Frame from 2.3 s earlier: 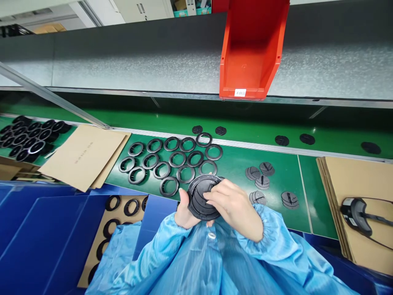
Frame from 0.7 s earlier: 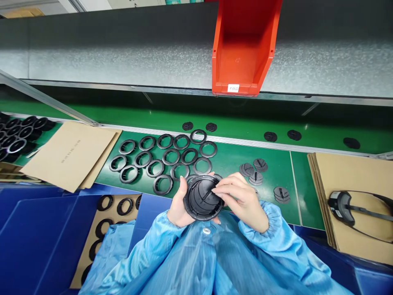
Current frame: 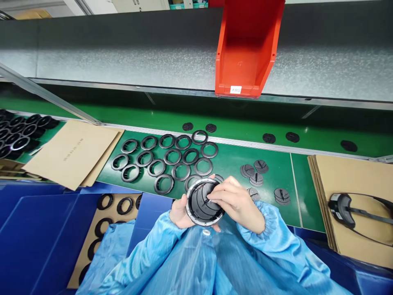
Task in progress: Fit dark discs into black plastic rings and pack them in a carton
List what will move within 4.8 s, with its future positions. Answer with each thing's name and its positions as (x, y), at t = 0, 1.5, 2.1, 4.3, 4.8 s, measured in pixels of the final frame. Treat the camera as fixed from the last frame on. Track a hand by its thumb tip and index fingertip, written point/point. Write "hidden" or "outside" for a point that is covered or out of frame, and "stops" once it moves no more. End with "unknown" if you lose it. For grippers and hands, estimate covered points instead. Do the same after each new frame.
black plastic ring: (205, 202) (205, 197) (203, 188) hidden (181, 164)
dark slatted disc: (205, 202) (208, 193) (211, 190) (180, 171) (180, 171)
dark slatted disc: (187, 126) (187, 126) (187, 126) (177, 122) (238, 158)
dark slatted disc: (211, 128) (211, 128) (211, 128) (211, 128) (232, 151)
left hand: (185, 194)/(212, 178) (191, 185)/(214, 190) (192, 179)/(208, 178) unknown
right hand: (215, 200)/(208, 199) (213, 199)/(208, 195) (219, 188)/(213, 186) (180, 124)/(179, 124) (239, 157)/(239, 157)

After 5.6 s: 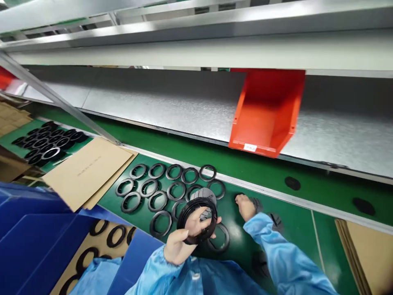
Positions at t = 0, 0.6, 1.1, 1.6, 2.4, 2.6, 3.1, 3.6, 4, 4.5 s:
black plastic ring: (197, 220) (239, 275) outside outside outside (208, 294) (206, 294) (205, 279) stops
dark slatted disc: (203, 201) (255, 257) outside (251, 274) outside outside outside (243, 286) (247, 282) (241, 285)
dark slatted disc: (241, 201) hidden hidden hidden (240, 227) stops
left hand: (186, 233)/(207, 208) (221, 261)/(257, 254) outside/(251, 286) outside/(235, 283) (195, 294)/(216, 265) (196, 288)/(215, 259) (196, 286)/(214, 264) (195, 272)/(210, 252) stops
right hand: (239, 201)/(236, 202) (278, 271)/(246, 220) outside/(277, 267) (256, 286)/(254, 281) outside outside outside outside/(239, 271) outside/(244, 266) outside/(238, 267)

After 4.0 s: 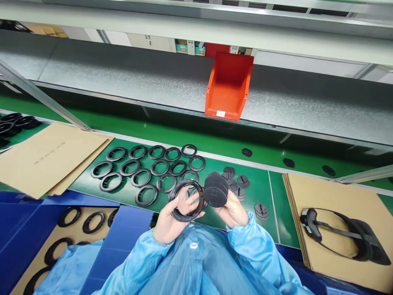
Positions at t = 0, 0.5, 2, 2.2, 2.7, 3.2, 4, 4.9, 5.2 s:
dark slatted disc: (216, 190) (212, 192) (197, 203) (193, 205) (188, 206) stops
left hand: (179, 195)/(190, 187) (178, 196)/(190, 187) (178, 196)/(191, 188) (173, 196)/(191, 190) (168, 193)/(192, 185) (169, 194)/(191, 189) (175, 200)/(193, 193) (186, 209)/(189, 189) (187, 203)/(189, 189)
right hand: (216, 196)/(214, 186) (214, 198)/(211, 187) (204, 206)/(201, 201) (200, 208)/(195, 204) (197, 207)/(190, 206) (197, 209)/(189, 208) (200, 210)/(189, 207) (198, 207)/(189, 204) (198, 207)/(189, 203)

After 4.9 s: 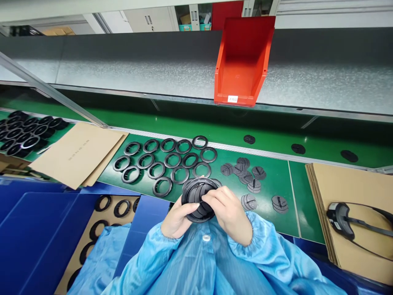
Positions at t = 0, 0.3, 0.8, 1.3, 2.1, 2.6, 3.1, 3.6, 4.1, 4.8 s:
black plastic ring: (200, 200) (202, 198) (201, 198) (202, 197) (200, 198) (200, 195) (196, 197) (197, 209) (198, 207) (200, 207)
dark slatted disc: (200, 200) (201, 199) (201, 199) (202, 197) (200, 198) (200, 195) (195, 197) (196, 208) (197, 207) (200, 207)
left hand: (198, 204)/(201, 184) (199, 198)/(200, 184) (196, 196)/(200, 183) (188, 185)/(199, 180) (186, 185)/(199, 182) (198, 226)/(202, 184) (164, 205)/(196, 179) (170, 199)/(205, 191) (192, 221)/(205, 202) (197, 213)/(201, 195)
right hand: (211, 203)/(202, 199) (211, 204)/(201, 199) (212, 202)/(203, 198) (212, 199)/(204, 195) (210, 201)/(202, 196) (210, 199)/(208, 192) (201, 202)/(196, 202) (200, 212)/(195, 210) (201, 214)/(195, 210) (204, 212)/(199, 207)

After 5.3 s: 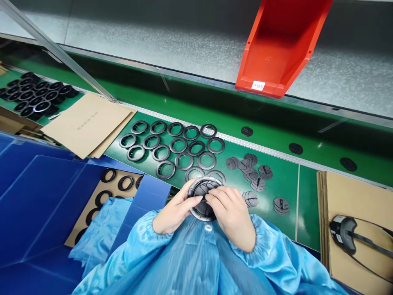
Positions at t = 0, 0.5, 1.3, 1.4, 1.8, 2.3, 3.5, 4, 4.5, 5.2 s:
black plastic ring: (206, 198) (208, 198) (209, 200) (209, 200) (209, 199) (208, 202) (208, 204) stops
dark slatted disc: (206, 198) (208, 198) (209, 201) (209, 201) (209, 200) (208, 203) (208, 205) stops
right hand: (209, 205)/(206, 199) (212, 205)/(208, 201) (214, 203)/(209, 202) (214, 202)/(209, 201) (212, 202)/(208, 201) (211, 204)/(207, 203) (209, 207)/(205, 205) (216, 208)/(210, 203) stops

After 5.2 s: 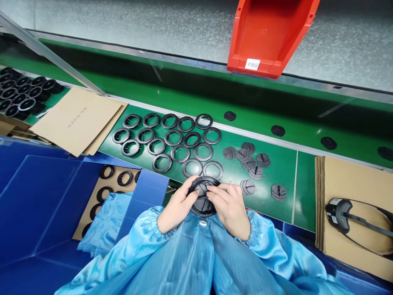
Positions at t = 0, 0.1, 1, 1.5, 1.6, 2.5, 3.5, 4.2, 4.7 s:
left hand: (198, 191)/(199, 178) (198, 190)/(199, 178) (201, 190)/(202, 184) stops
right hand: (212, 198)/(206, 195) (212, 199)/(206, 195) (205, 202)/(205, 199) (213, 201)/(212, 189) (213, 201)/(211, 189) (216, 200)/(209, 190) stops

